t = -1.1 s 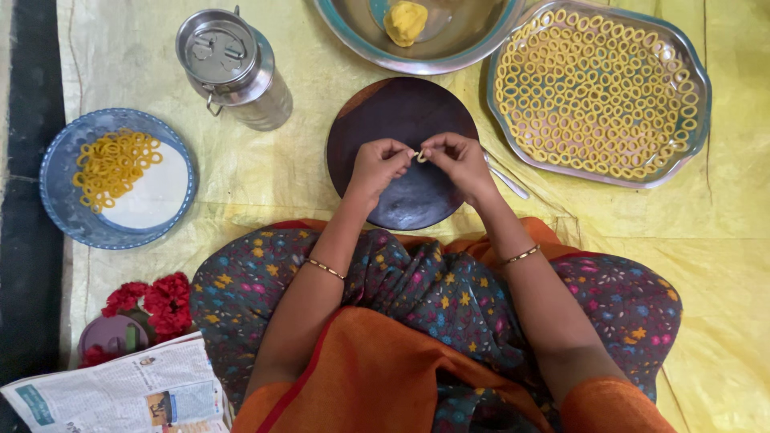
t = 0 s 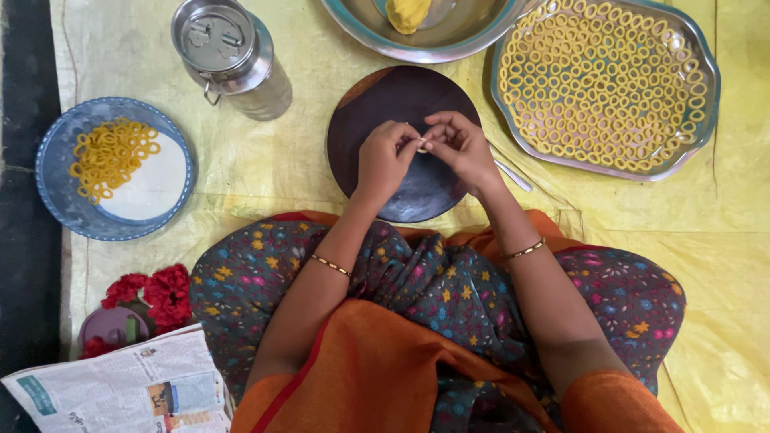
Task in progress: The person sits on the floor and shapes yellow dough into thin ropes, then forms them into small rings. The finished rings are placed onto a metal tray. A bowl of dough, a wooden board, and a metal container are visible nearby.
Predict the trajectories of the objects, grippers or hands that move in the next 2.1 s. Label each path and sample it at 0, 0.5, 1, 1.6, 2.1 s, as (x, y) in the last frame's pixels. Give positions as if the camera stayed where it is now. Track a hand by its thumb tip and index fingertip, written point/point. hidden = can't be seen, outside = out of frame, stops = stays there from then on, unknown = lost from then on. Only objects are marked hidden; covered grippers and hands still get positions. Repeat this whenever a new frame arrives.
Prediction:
small yellow dough ring: (422, 147) (424, 144) (416, 138) (415, 130) (409, 130)
left hand: (420, 142)/(414, 141) (417, 141)/(423, 146) (412, 135)/(415, 138) (401, 127)/(410, 131) (401, 129)/(408, 131)

